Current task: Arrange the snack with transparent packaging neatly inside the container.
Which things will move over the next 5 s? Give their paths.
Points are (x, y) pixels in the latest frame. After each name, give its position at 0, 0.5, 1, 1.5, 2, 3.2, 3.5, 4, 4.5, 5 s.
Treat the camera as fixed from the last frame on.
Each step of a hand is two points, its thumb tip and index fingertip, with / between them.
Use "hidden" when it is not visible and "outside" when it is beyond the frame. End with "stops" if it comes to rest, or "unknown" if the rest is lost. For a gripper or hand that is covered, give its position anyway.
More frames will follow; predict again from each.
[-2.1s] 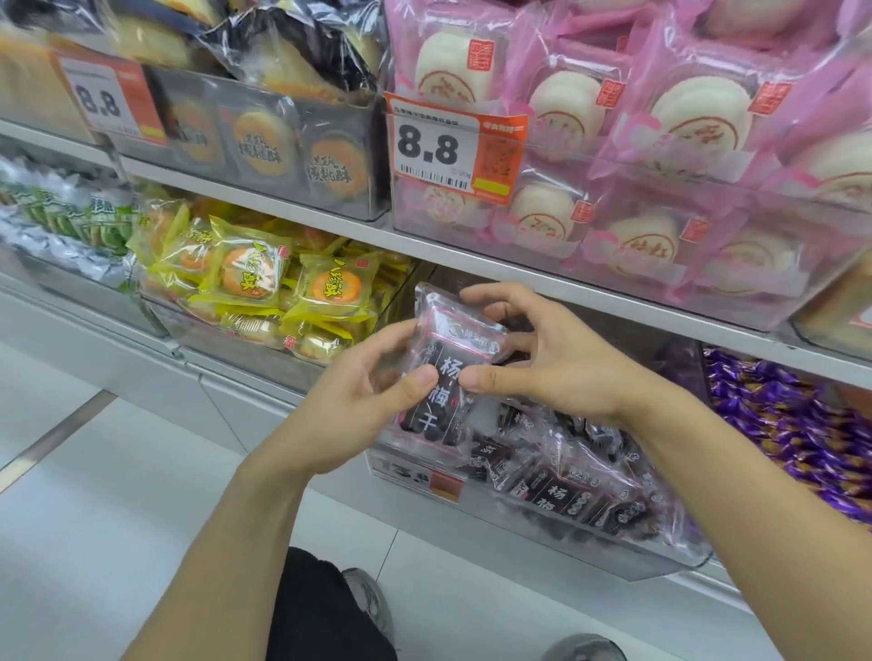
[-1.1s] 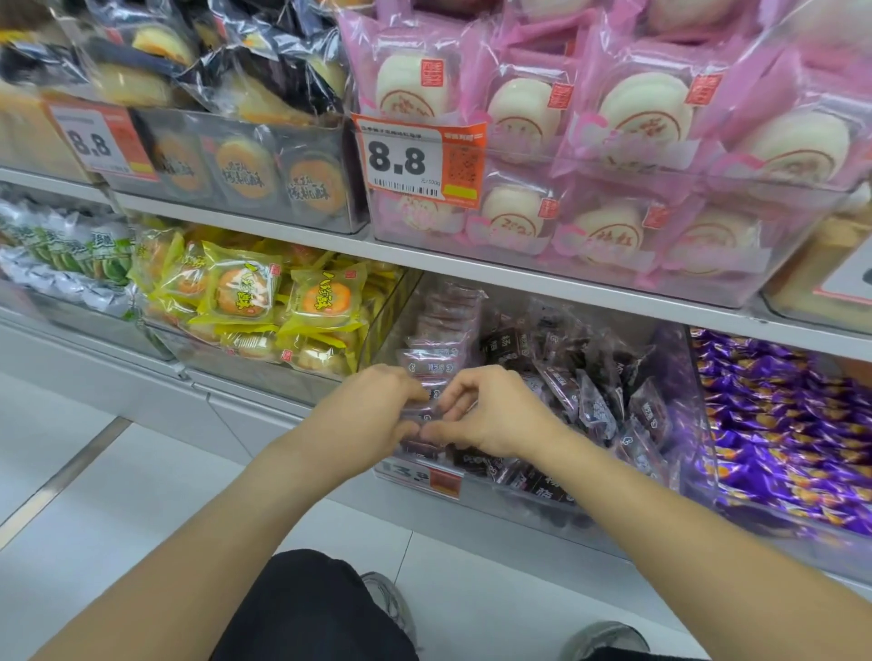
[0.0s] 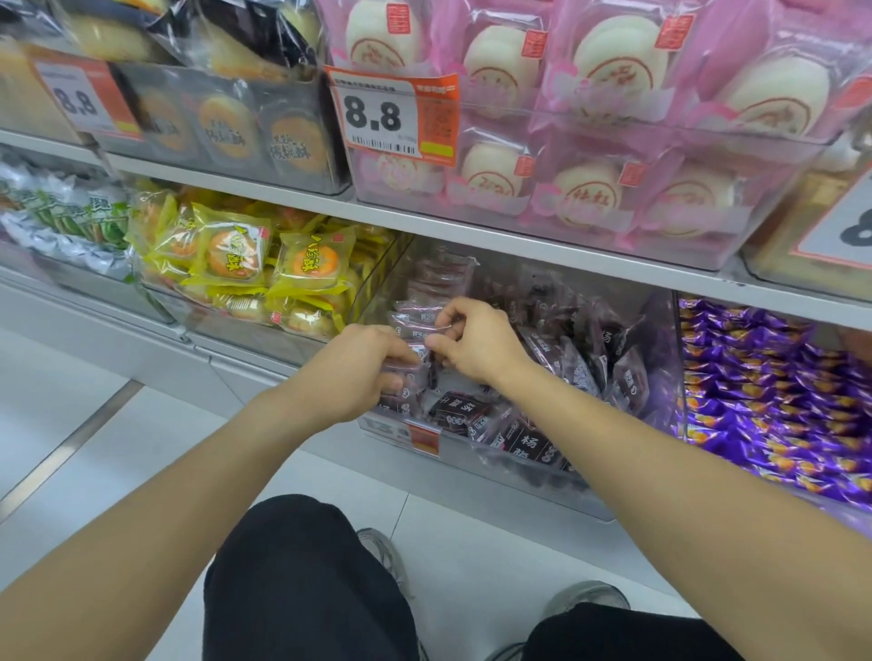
stack of clear dried bayberry packets: (405, 377) (409, 374) (410, 377) (414, 372) (419, 368) hidden hidden (385, 364) stops
clear dried bayberry packet: hidden hidden hidden hidden hidden (507, 308) (512, 310) (518, 369) (517, 371) (473, 372)
clear dried bayberry packet: hidden hidden hidden hidden hidden hidden hidden (521, 432) (596, 374) (573, 379)
left hand: (402, 380)/(418, 357) (428, 393)/(415, 366) (432, 387)/(425, 361) (431, 382)/(410, 341) (432, 383)/(413, 362) (471, 339)/(454, 308) (472, 318)/(458, 283) (502, 351)/(517, 353) (518, 341)/(535, 395) (490, 368)/(508, 355)
right hand: (424, 345)/(439, 332) (449, 332)/(449, 314) (423, 332)/(428, 338) (418, 345)/(433, 350) (438, 341)/(449, 319) (519, 318)/(522, 296) (530, 319)/(538, 297) (587, 388)/(568, 410) (611, 381)/(632, 346) (629, 370)/(618, 339)

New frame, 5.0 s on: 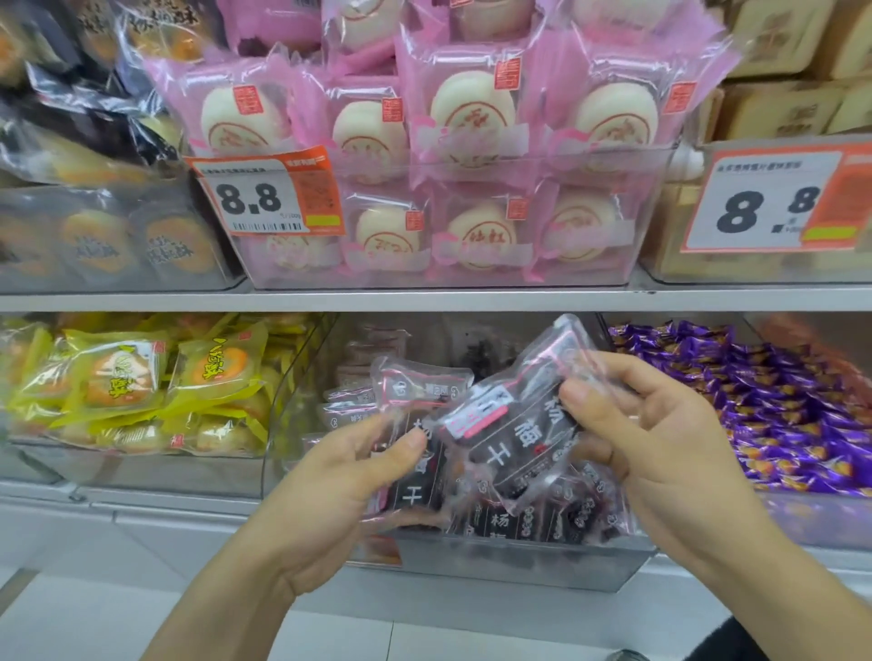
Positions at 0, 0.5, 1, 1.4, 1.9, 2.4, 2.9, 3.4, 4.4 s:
clear dried bayberry packet: (413, 447) (397, 472) hidden hidden hidden hidden hidden hidden hidden
clear dried bayberry packet: (520, 425) (445, 482) (384, 473) (380, 473) (402, 520) (384, 446) (414, 491) hidden hidden
clear dried bayberry packet: hidden hidden hidden (460, 348) (513, 427) (447, 461) (468, 466) (453, 492) (428, 441)
left hand: (430, 437)/(449, 418) (462, 454)/(471, 429) (401, 459)/(398, 446) (398, 451)/(392, 452) (352, 432)/(416, 473) (417, 443)/(427, 434) (452, 507)/(441, 436) (449, 438)/(453, 417) (443, 430)/(424, 382)
right hand: (573, 399)/(554, 370) (439, 435)/(446, 405) (470, 343)/(473, 306) (472, 342)/(472, 332) (552, 487)/(586, 447) (530, 383)/(516, 392) (474, 469)/(489, 413) (468, 475)/(468, 395) (432, 551)/(444, 445)

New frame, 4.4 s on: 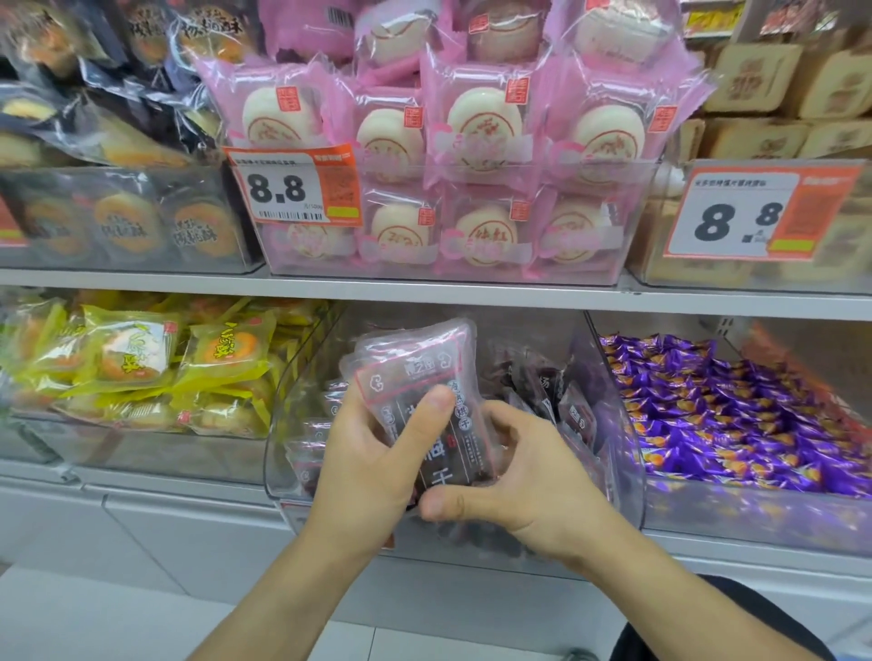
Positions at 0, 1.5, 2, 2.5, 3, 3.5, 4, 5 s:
clear dried bayberry packet: (429, 416) (426, 346) (423, 364) stops
left hand: (445, 398)/(428, 363) (395, 459)/(371, 421) (394, 450)/(379, 405) (394, 445)/(380, 404) (393, 444)/(381, 401) (391, 446)/(380, 404) (385, 453)/(380, 410) (367, 383)/(371, 400)
right hand: (428, 518)/(442, 425) (420, 366)/(445, 330) (421, 376)/(441, 320) (426, 368)/(446, 339) (414, 349)/(433, 346) (420, 356)/(456, 310) (412, 350)/(439, 315) (447, 378)/(447, 371)

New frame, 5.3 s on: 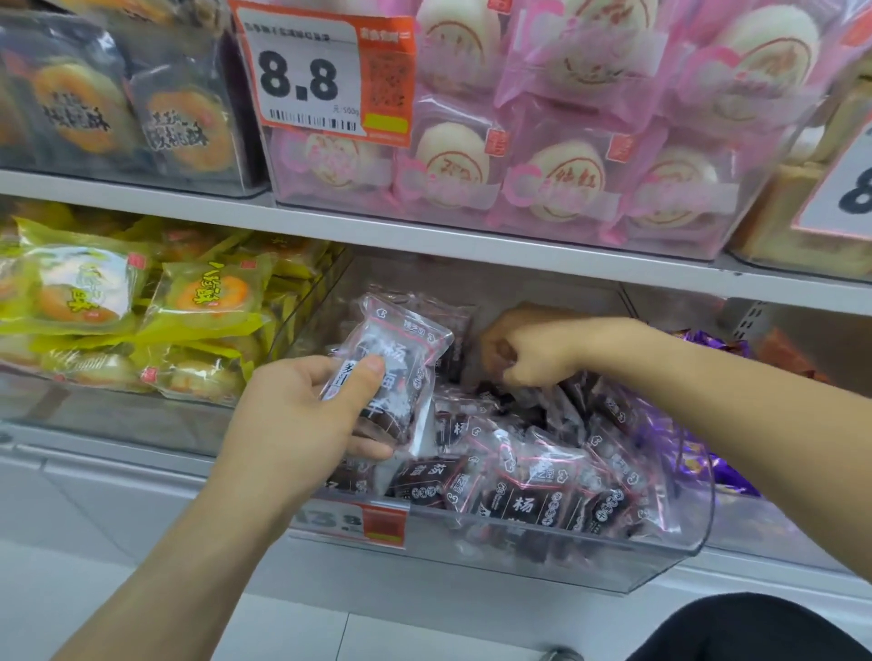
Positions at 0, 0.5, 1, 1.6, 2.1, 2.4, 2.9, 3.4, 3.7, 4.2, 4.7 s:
clear dried bayberry packet: (390, 371) (384, 374) (397, 375) (395, 353) (427, 361) (435, 367) hidden hidden hidden hidden hidden
clear dried bayberry packet: hidden hidden (481, 362) (504, 391) (483, 402) (483, 432) (420, 416) (364, 410) (367, 403) (360, 387) (386, 377)
clear dried bayberry packet: hidden hidden hidden hidden hidden hidden hidden (447, 424) (454, 422) (450, 410) (533, 371)
left hand: (385, 352)/(386, 376) (376, 355)/(379, 383) (401, 344)/(399, 385) (408, 364)/(389, 355) (473, 389)/(457, 352) (449, 403)/(476, 387) (448, 405)/(435, 390) (384, 395)/(379, 386) (381, 399)/(383, 389) (378, 381)/(376, 369) (407, 375)/(392, 364)
right hand: (511, 371)/(504, 374) (501, 391)/(491, 376) (493, 376)/(502, 353) (520, 412)/(511, 364) (496, 348)/(471, 344) (491, 367)/(470, 356) (494, 321)/(486, 326) (445, 402)/(458, 394) (483, 398)/(476, 404) (462, 378)/(445, 379) (557, 310)/(553, 278)

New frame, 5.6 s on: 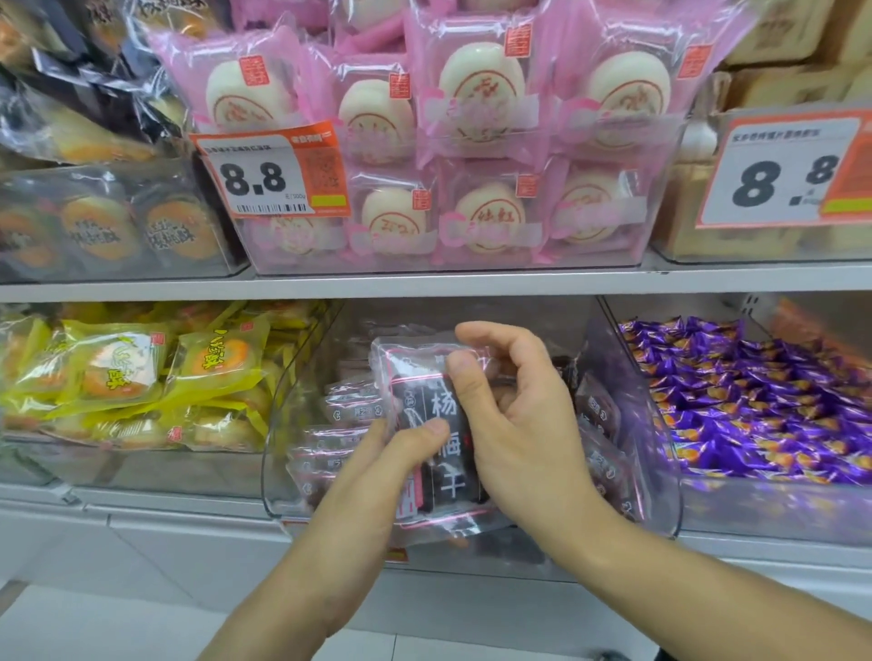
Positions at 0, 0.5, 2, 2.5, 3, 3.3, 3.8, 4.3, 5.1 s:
clear dried bayberry packet: (436, 429) (426, 414) (419, 379) (430, 397) (425, 405) (427, 420) (430, 417) (418, 421) (412, 419)
left hand: (444, 433)/(450, 402) (426, 414)/(429, 386) (417, 462)/(384, 417) (404, 452)/(364, 436) (410, 452)/(371, 424) (404, 415)/(390, 381) (424, 405)/(390, 360) (422, 409)/(390, 360) (399, 406)/(387, 364)
right hand: (449, 353)/(457, 330) (452, 378)/(460, 384) (429, 410)/(441, 390) (443, 428)/(463, 403) (428, 438)/(460, 369) (427, 414)/(444, 351) (423, 421)/(453, 388) (427, 428)/(428, 364) (430, 447)/(452, 385)

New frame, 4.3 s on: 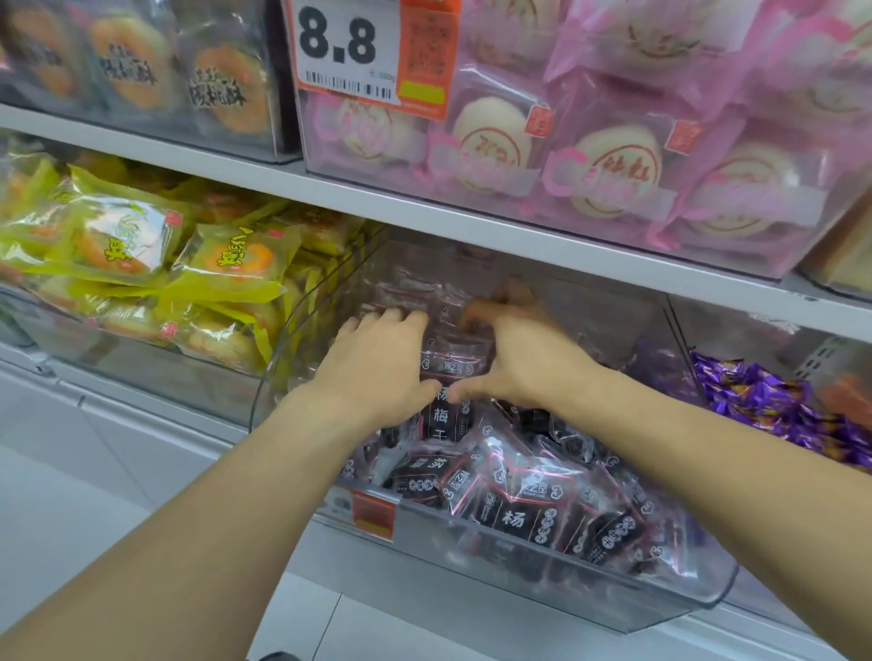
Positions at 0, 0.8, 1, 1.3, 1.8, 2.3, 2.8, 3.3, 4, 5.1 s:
clear dried bayberry packet: (448, 393) (444, 389) (448, 397) (461, 398) (476, 379) stops
clear dried bayberry packet: hidden hidden hidden hidden (544, 378) (595, 369) (576, 439) (514, 397) (406, 352) (389, 345)
left hand: (443, 381)/(421, 317) (420, 370)/(416, 321) (441, 367)/(438, 318) (446, 376)/(438, 325) (443, 378)/(438, 327) (580, 394)/(565, 394) (542, 369)/(550, 409) (550, 425)/(491, 384) (411, 343)/(404, 323) (382, 307)/(388, 322)
right hand: (443, 402)/(461, 334) (440, 423)/(480, 364) (492, 425)/(516, 374) (491, 421)/(493, 384) (552, 379)/(561, 376) (635, 339)/(601, 330) (621, 412)/(635, 376) (535, 380)/(539, 348) (485, 467)/(489, 462) (536, 362)/(544, 315)

